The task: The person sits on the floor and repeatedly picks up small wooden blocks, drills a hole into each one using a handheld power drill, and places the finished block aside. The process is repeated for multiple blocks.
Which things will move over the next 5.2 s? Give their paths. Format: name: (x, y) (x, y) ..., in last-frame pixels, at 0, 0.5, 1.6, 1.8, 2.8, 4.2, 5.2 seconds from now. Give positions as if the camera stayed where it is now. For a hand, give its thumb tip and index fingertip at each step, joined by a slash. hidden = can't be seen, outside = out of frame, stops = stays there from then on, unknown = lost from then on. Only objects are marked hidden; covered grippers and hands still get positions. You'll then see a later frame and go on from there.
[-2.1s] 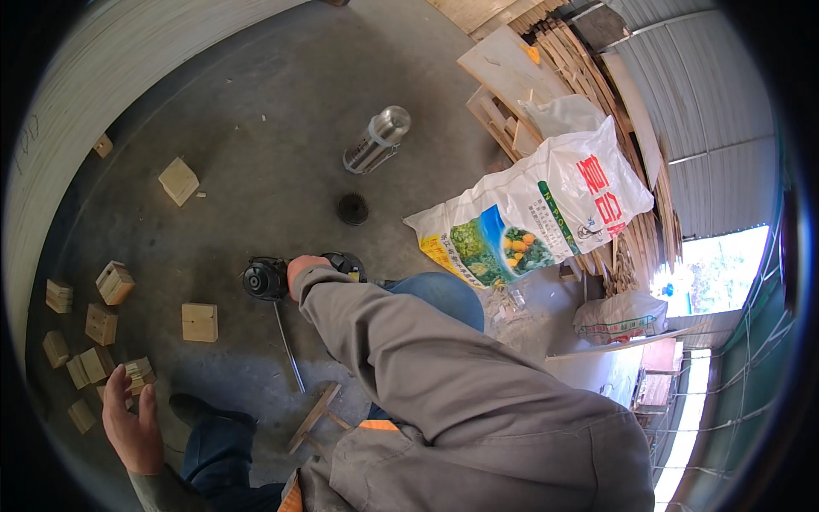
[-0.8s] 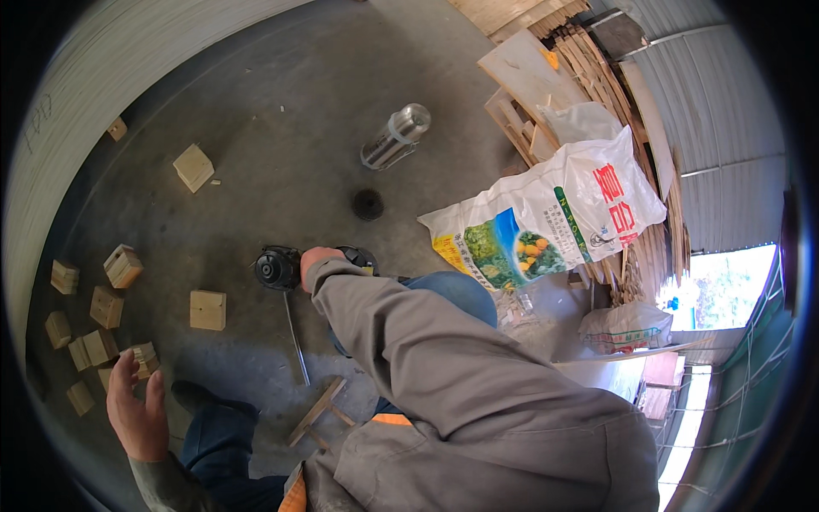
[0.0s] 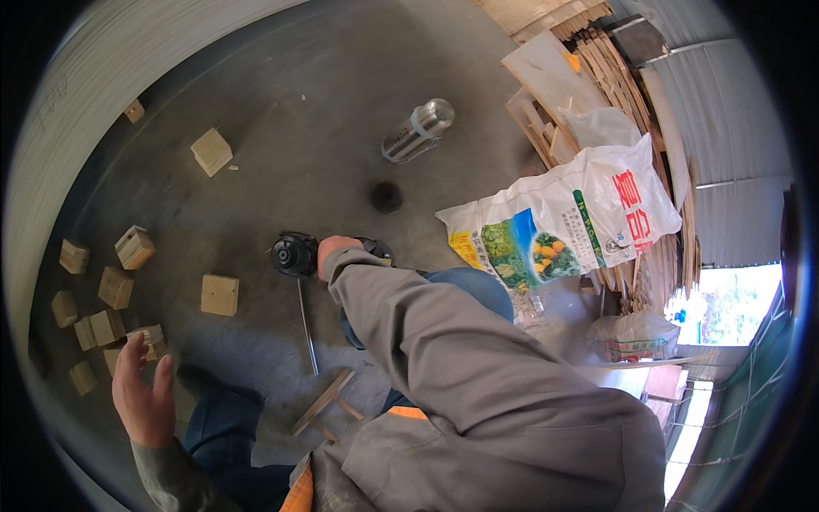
black and yellow power tool (nail gun): (298, 255) (312, 249) (305, 249) (305, 249) (306, 248) (309, 246) (315, 255)
left hand: (160, 363)/(138, 334) (171, 356)/(143, 329) (173, 362)/(146, 336) (173, 361)/(146, 335) (176, 359)/(148, 335) (198, 346)/(171, 322) (244, 320)/(205, 290)

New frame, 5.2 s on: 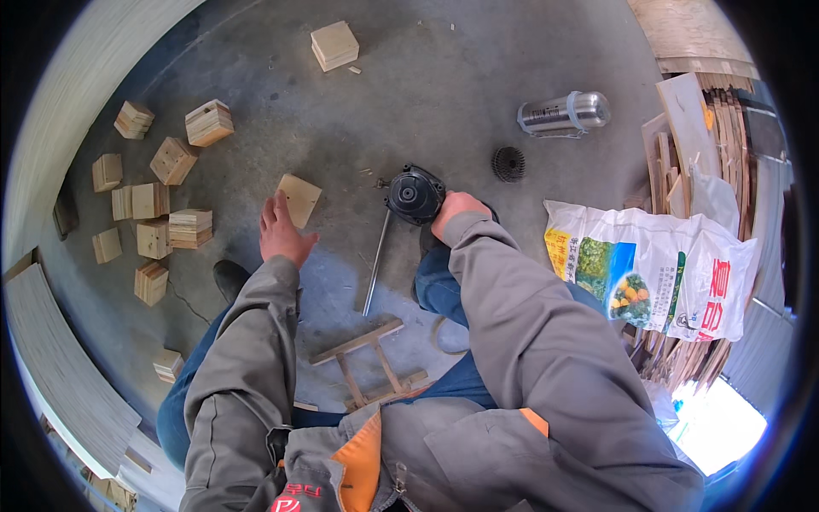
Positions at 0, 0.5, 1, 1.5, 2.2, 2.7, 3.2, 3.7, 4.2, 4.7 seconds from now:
black and yellow power tool (nail gun): (417, 196) (420, 191) (431, 176) (432, 174) (437, 178) (439, 178) (432, 188) stops
small layered wooden block: (298, 200) (283, 196) (88, 259) (184, 431) (188, 414) hidden hidden hidden hidden hidden
layered wooden block with a brown patch: (191, 228) (191, 228) (191, 228) (191, 228) (191, 228) (191, 228) (191, 228) (194, 227) (290, 178) (322, 192)
left hand: (310, 236)/(278, 191) (285, 218)/(259, 173) (108, 277)/(68, 237) (199, 433)/(168, 427) (203, 418)/(176, 415) (186, 382)/(159, 377) (152, 258)/(127, 225) (200, 241)/(181, 209) (287, 205)/(271, 172) (316, 237)/(301, 195)
right hand: (441, 218)/(445, 208) (439, 214)/(445, 203) (450, 200)/(455, 193) (446, 199)/(456, 187) (456, 202)/(457, 192) (457, 205)/(461, 197) (448, 209)/(450, 198) stops

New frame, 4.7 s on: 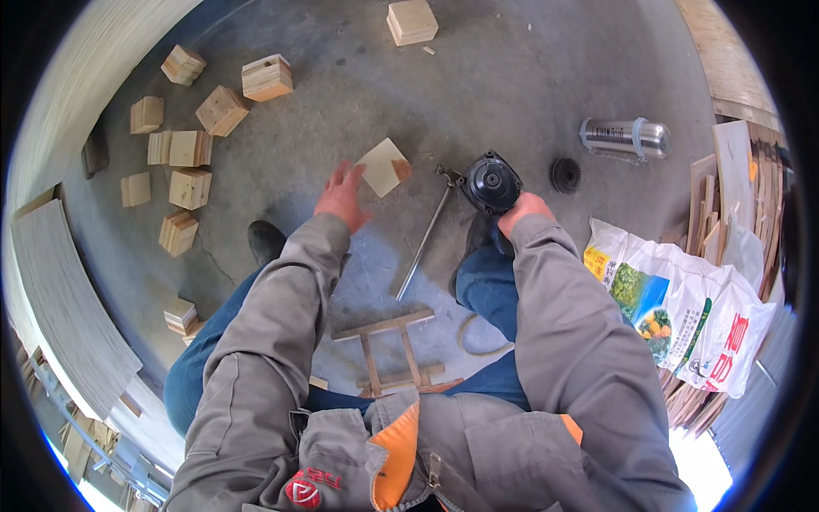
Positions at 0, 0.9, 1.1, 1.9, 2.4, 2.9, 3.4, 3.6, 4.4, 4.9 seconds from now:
black and yellow power tool (nail gun): (491, 184) (489, 183) (491, 180) (436, 161) (462, 156) (483, 171) (493, 169) stops
layered wooden block with a brown patch: (384, 168) (384, 168) (384, 168) (384, 168) (384, 168) (384, 168) (384, 168) (384, 168) (374, 162) (355, 142)
left hand: (365, 213)/(358, 167) (216, 251)/(179, 196) (197, 225)/(161, 169) (194, 226)/(156, 173) (197, 225)/(164, 176) (213, 219)/(184, 169) (264, 233)/(247, 196) (321, 221)/(313, 188) (359, 187)/(353, 151) (362, 170)/(330, 139)
right hand: (510, 212)/(511, 201) (497, 216)/(504, 204) (502, 220)/(506, 202) (441, 207)/(441, 191) (466, 205)/(468, 187) (497, 209)/(501, 194) (496, 202)/(504, 194) (500, 201)/(508, 195) (504, 202)/(508, 195) (506, 204)/(508, 197)

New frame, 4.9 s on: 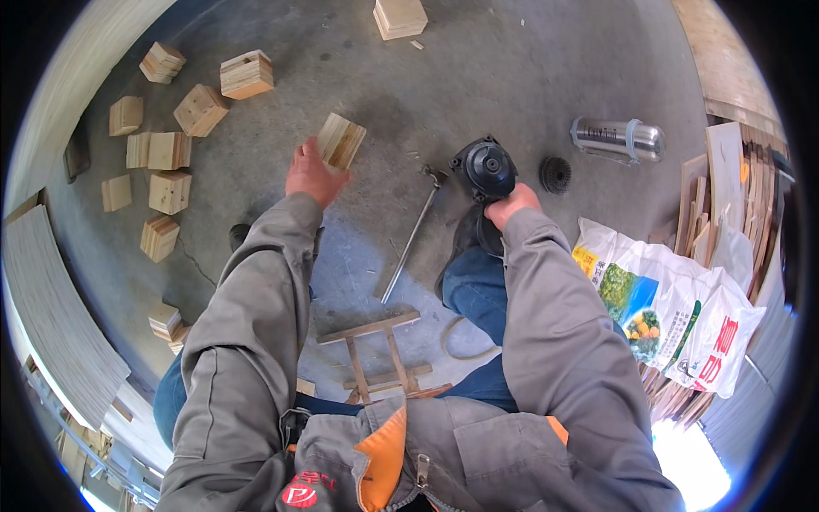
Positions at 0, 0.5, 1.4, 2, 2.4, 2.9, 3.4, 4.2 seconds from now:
black and yellow power tool (nail gun): (485, 172) (488, 170) (481, 162) (482, 166) (453, 153) (408, 147) (438, 146) (489, 169)
layered wooden block with a brown patch: (339, 141) (344, 162) stops
left hand: (347, 169)/(313, 137) (332, 175)/(334, 178) (182, 122)/(187, 105) (170, 210)/(137, 170) (155, 208)/(129, 181) (135, 227)/(109, 195) (139, 229)/(111, 192) (223, 218)/(199, 190)
right hand: (495, 206)/(498, 197) (493, 205)/(499, 195) (488, 199)/(495, 189) (493, 205)/(500, 199) (461, 202)/(461, 191) (418, 194)/(416, 183) (450, 198)/(451, 190) (500, 207)/(508, 196)

